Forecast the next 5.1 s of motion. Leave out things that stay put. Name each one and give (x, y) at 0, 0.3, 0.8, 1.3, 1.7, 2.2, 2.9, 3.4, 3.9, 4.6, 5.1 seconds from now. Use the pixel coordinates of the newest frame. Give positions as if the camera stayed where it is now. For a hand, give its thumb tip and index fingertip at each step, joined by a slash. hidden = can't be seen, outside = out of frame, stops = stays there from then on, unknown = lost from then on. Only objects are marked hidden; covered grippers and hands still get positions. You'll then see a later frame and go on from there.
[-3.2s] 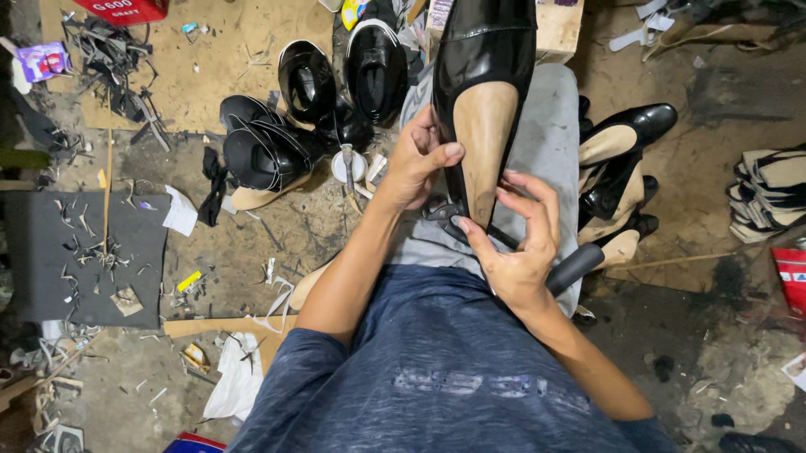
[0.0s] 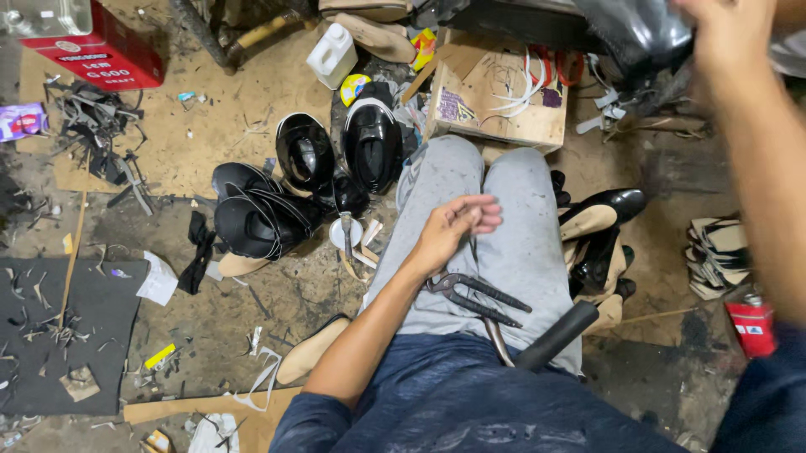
black patent shoe on a wooden last: (636, 31) (495, 183) (544, 185) (546, 200) (545, 220) (538, 222) (549, 216) (570, 216) (554, 208) (550, 203) (545, 197)
metal pincers with black handles: (469, 292) (469, 292) (441, 309) (627, 227) (639, 208) (630, 192) (595, 242) (582, 235) (579, 227) (580, 203) (576, 190)
left hand: (480, 208)/(494, 196) (459, 148)/(457, 117) (591, 179)/(606, 126) (585, 179)/(607, 137) (587, 215)/(610, 176) (581, 207)/(600, 170) (569, 226)/(590, 182) (583, 217)/(625, 176) (571, 210)/(598, 154) (572, 197)/(614, 157) (571, 191)/(602, 148)
right hand: outside (564, 227)/(511, 210) (455, 333)/(464, 316) (603, 247)/(626, 249) (613, 210)/(638, 218) (612, 209)/(633, 215) (618, 241)/(591, 243) (600, 243)/(575, 232) (591, 233)/(573, 230) (590, 208)/(582, 216) (574, 212)/(593, 216)

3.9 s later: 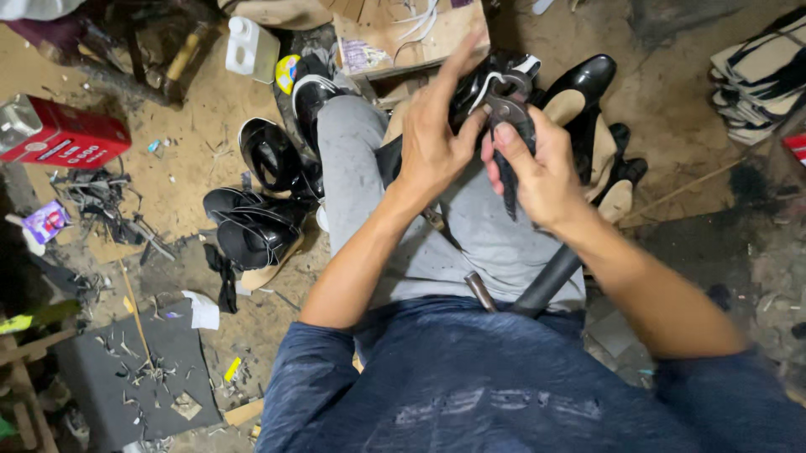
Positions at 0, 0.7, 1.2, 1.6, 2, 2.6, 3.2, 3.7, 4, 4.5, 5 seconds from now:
black patent shoe on a wooden last: (456, 120) (451, 115) (446, 111) (448, 114) (450, 110) (456, 123) (460, 131) (460, 133) (459, 135) (458, 135) (470, 140)
metal pincers with black handles: (511, 126) (506, 98) (503, 85) (501, 89) (499, 90) (494, 86) (501, 80) (503, 81) (507, 95) (512, 92) (516, 91)
left hand: (481, 113)/(470, 38) (479, 98)/(489, 33) (478, 91)/(473, 29) (478, 90)/(476, 26) (470, 93)/(476, 22) (462, 72)/(467, 36) (470, 70)/(476, 41) (472, 71)/(477, 46) (475, 74)/(480, 42) (478, 95)/(478, 40) (479, 74)/(485, 45)
right hand: (502, 131)/(491, 134) (495, 103)/(498, 114) (492, 112)/(518, 107) (492, 114)/(514, 94) (502, 113)/(522, 91) (525, 109)/(529, 97) (545, 117)/(551, 94) (542, 108)/(546, 91) (499, 113)/(529, 101) (508, 119)/(539, 106) (523, 126)/(551, 110)

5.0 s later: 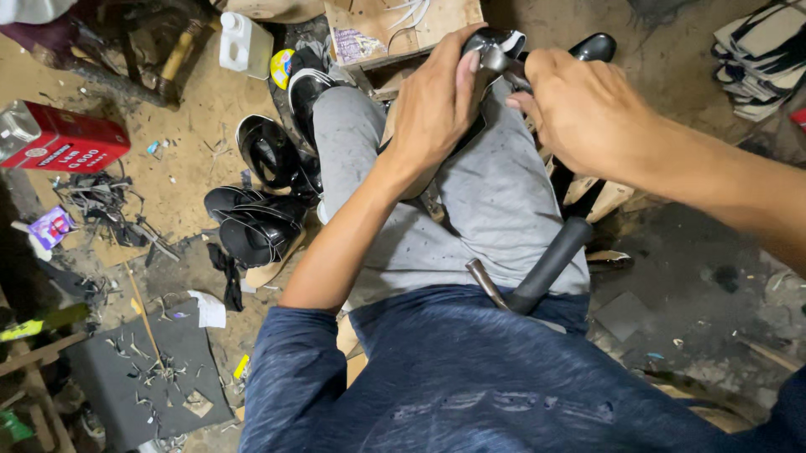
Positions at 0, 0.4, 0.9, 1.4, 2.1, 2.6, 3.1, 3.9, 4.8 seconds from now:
black patent shoe on a wooden last: (466, 123) (457, 122) (454, 125) (457, 129) (451, 124) (439, 158) (452, 156) (460, 166) (460, 169)
metal pincers with black handles: (511, 72) (500, 68) (498, 89) (503, 93) (463, 277) (458, 298) stops
cobbler's hammer with black grip: (548, 267) (548, 267) (548, 267) (548, 267) (548, 267) (587, 298) (683, 201) (506, 146) (576, 133)
left hand: (472, 54)/(477, 24) (468, 50)/(479, 23) (470, 58)/(484, 32) (474, 60)/(488, 36) (461, 42)/(474, 12) (410, 85)/(432, 77) (461, 118)/(462, 88) (465, 118)/(458, 74) (387, 70)/(468, 67)
right hand: (520, 107)/(548, 89) (542, 95)/(543, 78) (500, 109)/(529, 93) (501, 109)/(521, 95) (484, 298)/(476, 272) (606, 306)/(568, 279) (592, 160)/(597, 122) (492, 154)/(512, 132) (500, 141)/(511, 119)

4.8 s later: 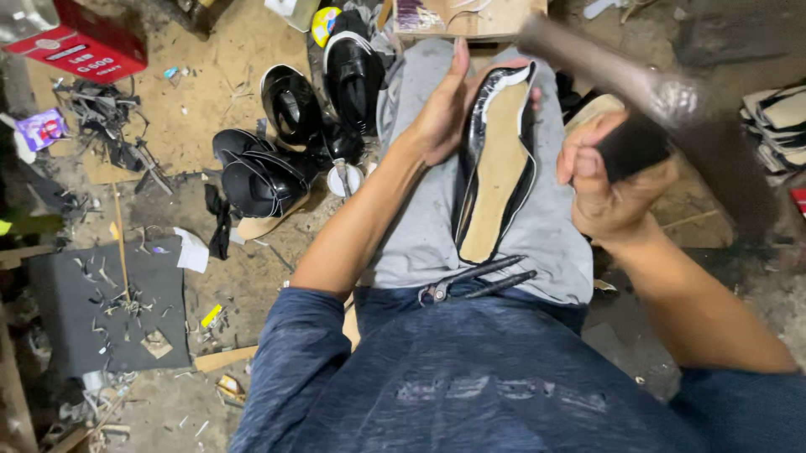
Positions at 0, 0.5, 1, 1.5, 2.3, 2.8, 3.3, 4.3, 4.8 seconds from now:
black patent shoe on a wooden last: (496, 161) (494, 163) (491, 164) (495, 165) (491, 168) (482, 174) (489, 89) (497, 109) (480, 115)
cobbler's hammer with black grip: (636, 141) (547, 144) (547, 163) (749, 168) (595, 118) (574, 143) (762, 108) (678, 153) (612, 162)
left hand: (455, 46)/(528, 64) (457, 46)/(525, 71) (460, 48)/(526, 70) (453, 53)/(525, 72) (453, 52)/(516, 72) (488, 102)/(492, 91) (518, 81)/(519, 13) (528, 120)/(534, 68) (525, 124)/(529, 74)
right hand: (559, 135)/(572, 117) (526, 167)/(533, 142) (526, 180)/(536, 153) (692, 154)/(670, 122) (553, 121)/(561, 113) (541, 159)/(556, 137) (690, 129)/(722, 116) (636, 162)/(647, 162) (579, 162)/(598, 144)

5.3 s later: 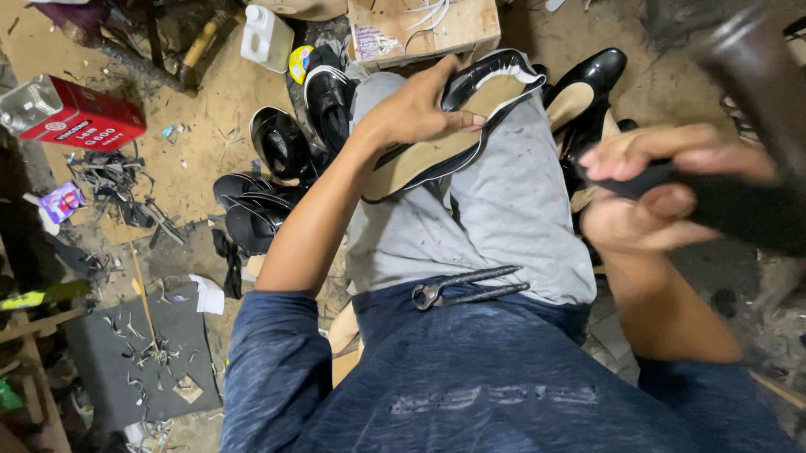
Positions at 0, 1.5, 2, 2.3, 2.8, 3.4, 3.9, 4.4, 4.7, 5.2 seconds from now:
black patent shoe on a wooden last: (453, 128) hidden hidden hidden (419, 138) (425, 131) (445, 146) (441, 138) (444, 155) (434, 119)
metal pincers with black handles: (462, 288) (462, 288) (462, 288) (462, 288) (462, 288) (441, 286) (440, 283) (467, 221) (473, 79) (522, 69)
cobbler's hammer with black grip: (718, 195) (548, 250) stops
left hand: (482, 124)/(465, 76) (455, 120)/(454, 88) (439, 112)/(443, 84) (441, 116)/(446, 87) (360, 83)/(380, 59) (402, 98)/(384, 68) (439, 118)/(404, 58) (428, 85)/(410, 72) (430, 89)/(416, 78) (444, 115)/(417, 70)

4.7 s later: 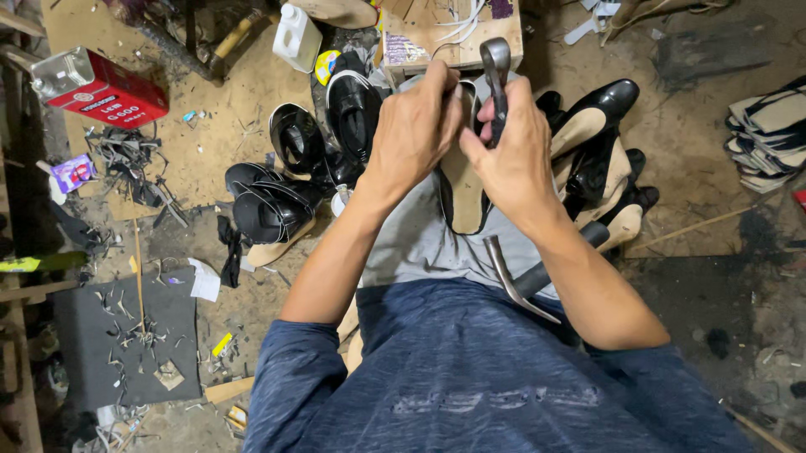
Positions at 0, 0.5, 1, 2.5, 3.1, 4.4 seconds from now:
black patent shoe on a wooden last: (463, 157) (459, 122) (452, 113) (440, 75) (439, 87) (447, 96)
metal pincers with black handles: (497, 91) (544, 82) (519, 129) (476, 49) (461, 88) (476, 94)
left hand: (458, 94)/(446, 82) (469, 119)/(449, 74) (466, 113)/(463, 55) (412, 35)/outside (420, 55)/(433, 17) (434, 82)/(390, 11)
right hand: (466, 132)/(494, 114) (512, 101)/(547, 88) (516, 152)/(486, 148) (484, 92)/(505, 68) (459, 110)/(486, 94) (467, 116)/(490, 101)

